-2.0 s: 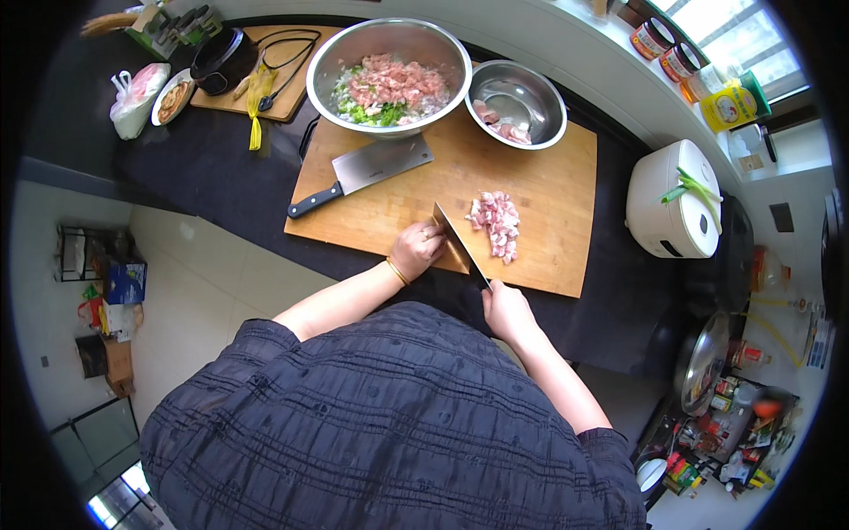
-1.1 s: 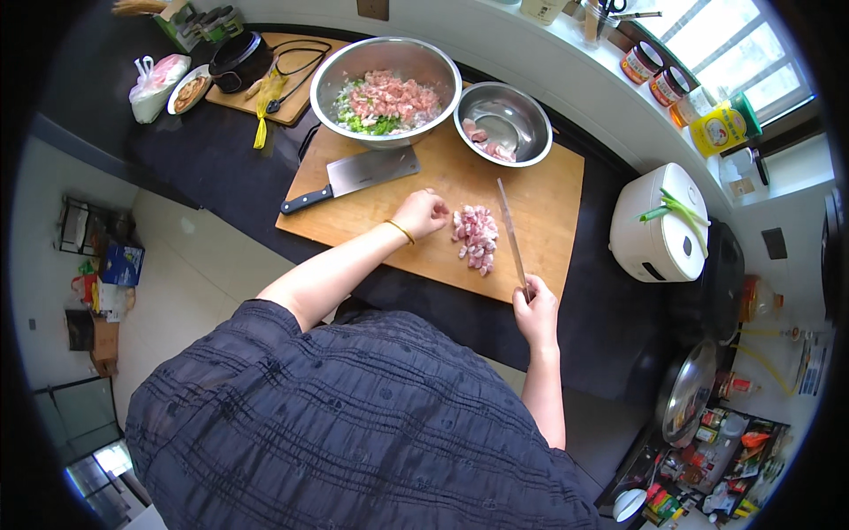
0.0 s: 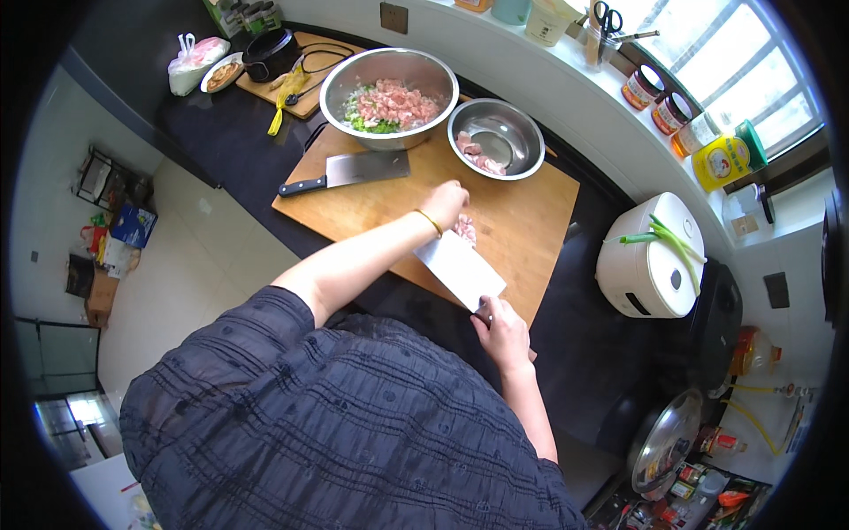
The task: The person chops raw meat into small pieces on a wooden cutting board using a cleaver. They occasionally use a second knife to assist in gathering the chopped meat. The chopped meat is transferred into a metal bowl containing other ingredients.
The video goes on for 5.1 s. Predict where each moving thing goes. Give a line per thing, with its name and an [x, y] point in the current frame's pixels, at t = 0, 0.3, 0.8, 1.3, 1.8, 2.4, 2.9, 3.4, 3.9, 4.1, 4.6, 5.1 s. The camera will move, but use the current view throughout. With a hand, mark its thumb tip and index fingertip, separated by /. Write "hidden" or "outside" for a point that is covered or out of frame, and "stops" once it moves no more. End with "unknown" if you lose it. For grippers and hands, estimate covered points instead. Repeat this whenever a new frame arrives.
cleaver with brown wooden handle: [466, 273] [480, 280] [507, 275] [448, 289] [484, 249] [493, 269] [501, 240] [495, 227] [483, 229] [485, 222] [479, 220] [468, 226]
cleaver with black riveted handle: [356, 171] [356, 171] [356, 171] [356, 171] [370, 178] [436, 218] [426, 216] [422, 218] [421, 219] [419, 221] [406, 220] [402, 220]
left hand: [458, 207]/[462, 206] [429, 206]/[424, 201] [412, 215]/[412, 204] [330, 192]/[323, 176] [344, 209]/[334, 198] [413, 237]/[396, 237] [408, 248]/[398, 268] [416, 247]/[410, 268] [418, 249]/[412, 271] [418, 249]/[413, 272] [407, 250]/[403, 273] [404, 252]/[401, 274]
right hand: [476, 319]/[487, 301] [503, 330]/[510, 315] [507, 315]/[505, 321] [475, 329]/[479, 325] [476, 294]/[476, 301] [476, 304]/[475, 313] [498, 282]/[504, 290] [498, 272]/[506, 280] [491, 268]/[500, 278] [488, 268]/[496, 279] [481, 268]/[488, 281] [480, 267]/[488, 281]

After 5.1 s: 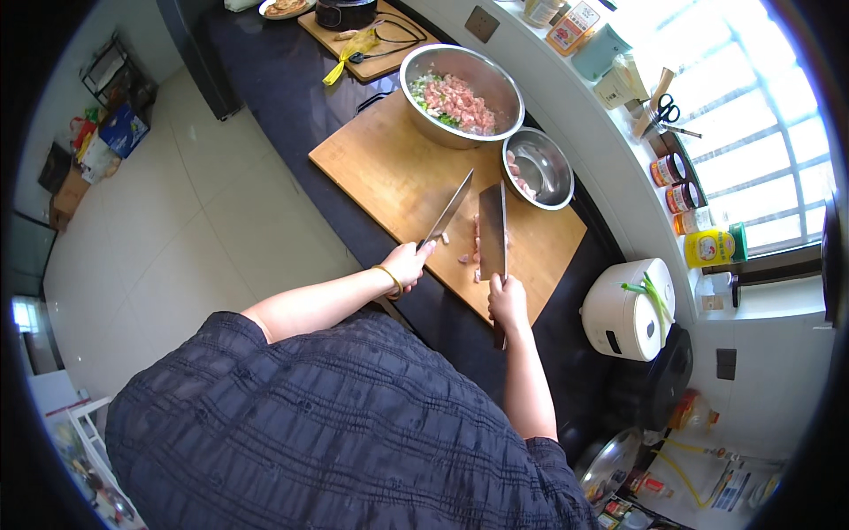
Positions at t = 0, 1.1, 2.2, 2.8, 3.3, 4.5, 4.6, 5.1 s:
cleaver with brown wooden handle: [494, 236] [509, 240] [529, 278] [511, 245] [512, 231] [489, 242] [487, 245] [516, 229]
right hand: [495, 275]/[496, 290] [510, 279]/[510, 292] [519, 303]/[513, 318] [501, 283]/[502, 294] [511, 269]/[513, 280] [484, 280]/[490, 298] [485, 285]/[484, 298] [511, 281]/[500, 297]

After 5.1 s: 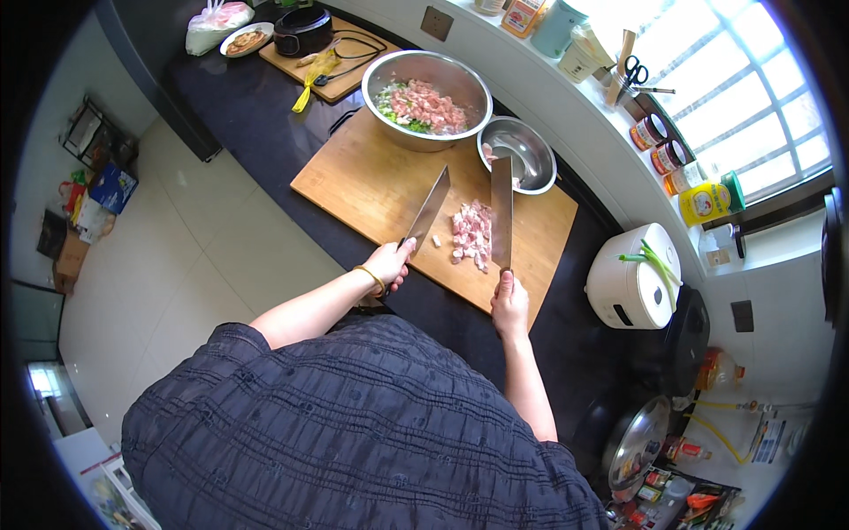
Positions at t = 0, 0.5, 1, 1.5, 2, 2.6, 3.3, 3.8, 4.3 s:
cleaver with brown wooden handle: [501, 220] [491, 220] [505, 220] [506, 224] [513, 227] [500, 244] [485, 235] [482, 228] [484, 223]
right hand: [506, 273]/[498, 289] [504, 265]/[500, 292] [516, 263]/[512, 289] [523, 265]/[521, 295] [529, 265]/[527, 295] [512, 281]/[513, 308] [508, 268]/[507, 295] [497, 268]/[492, 295] [491, 267]/[491, 297]

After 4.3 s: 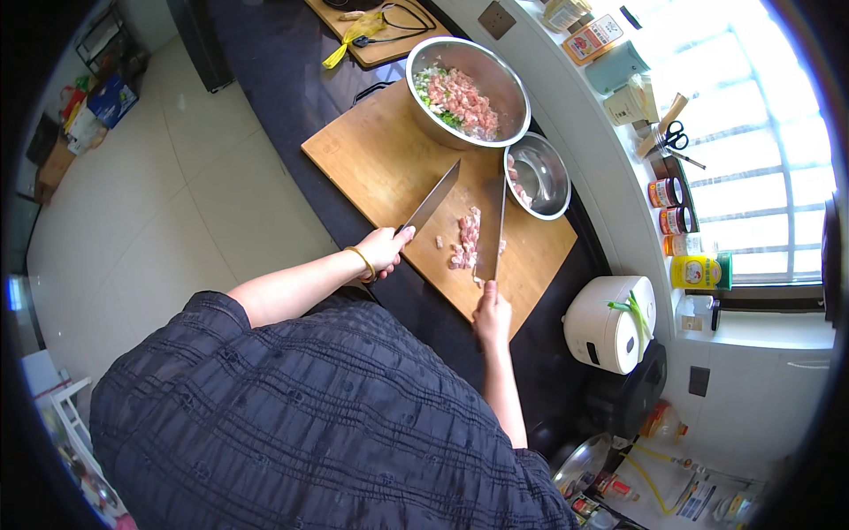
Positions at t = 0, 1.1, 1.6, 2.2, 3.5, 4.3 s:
cleaver with black riveted handle: hidden [431, 200] [433, 200] [430, 199] [446, 213] [449, 210]

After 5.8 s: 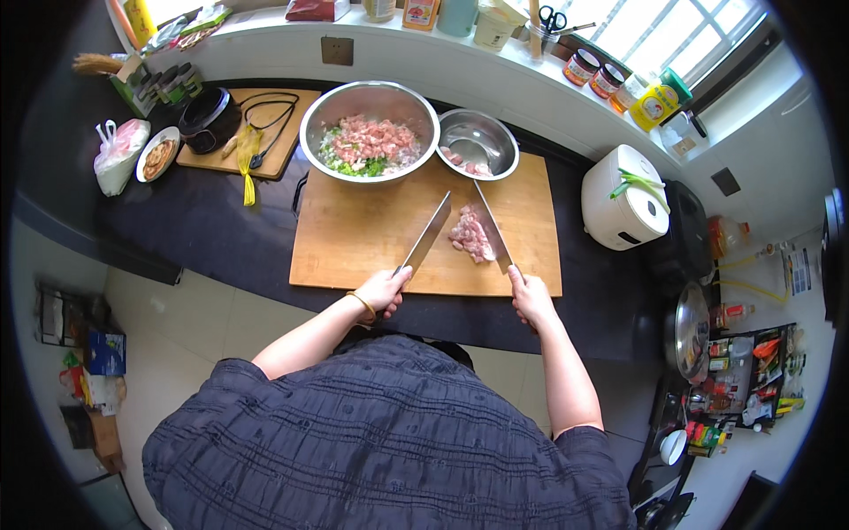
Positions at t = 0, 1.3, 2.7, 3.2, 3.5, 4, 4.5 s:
cleaver with brown wooden handle: [494, 232] [509, 220] [507, 222] [507, 216] [511, 220] [498, 233] [503, 218]
left hand: [410, 268]/[401, 289] [420, 267]/[418, 289] [428, 265]/[427, 289] stops
right hand: [510, 268]/[514, 297] [531, 251]/[542, 270] [532, 245]/[542, 271] [531, 241]/[541, 267] [538, 244]/[547, 270] [520, 258]/[518, 288] [529, 259]/[533, 287]

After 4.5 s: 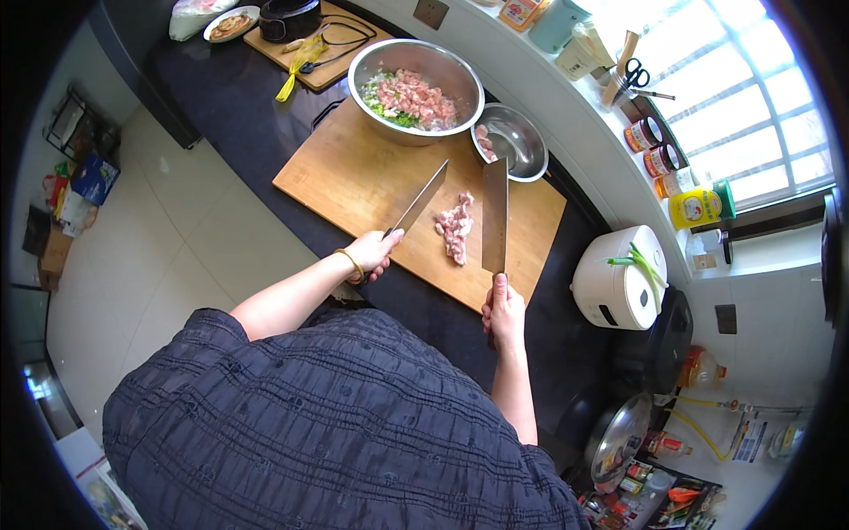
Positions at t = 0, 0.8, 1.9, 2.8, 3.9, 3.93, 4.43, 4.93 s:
cleaver with brown wooden handle: [495, 223] [479, 226] [474, 215] [469, 232] [492, 213] [488, 225] [508, 283] [485, 287]
cleaver with black riveted handle: [419, 201] [415, 204] [408, 200] [409, 201] [409, 200] [410, 200] [454, 195] [450, 209]
left hand: [402, 230]/[390, 251] [395, 232]/[383, 254] [388, 227]/[376, 249] [389, 227]/[377, 249] [390, 228]/[379, 251] [391, 228]/[379, 251] [429, 213]/[406, 217] [423, 213]/[393, 219]
right hand: [499, 274]/[490, 304] [497, 261]/[490, 292] [486, 257]/[482, 291] [480, 267]/[478, 294] [505, 257]/[504, 289] [499, 260]/[498, 291] [511, 321]/[485, 339] [476, 322]/[449, 333]

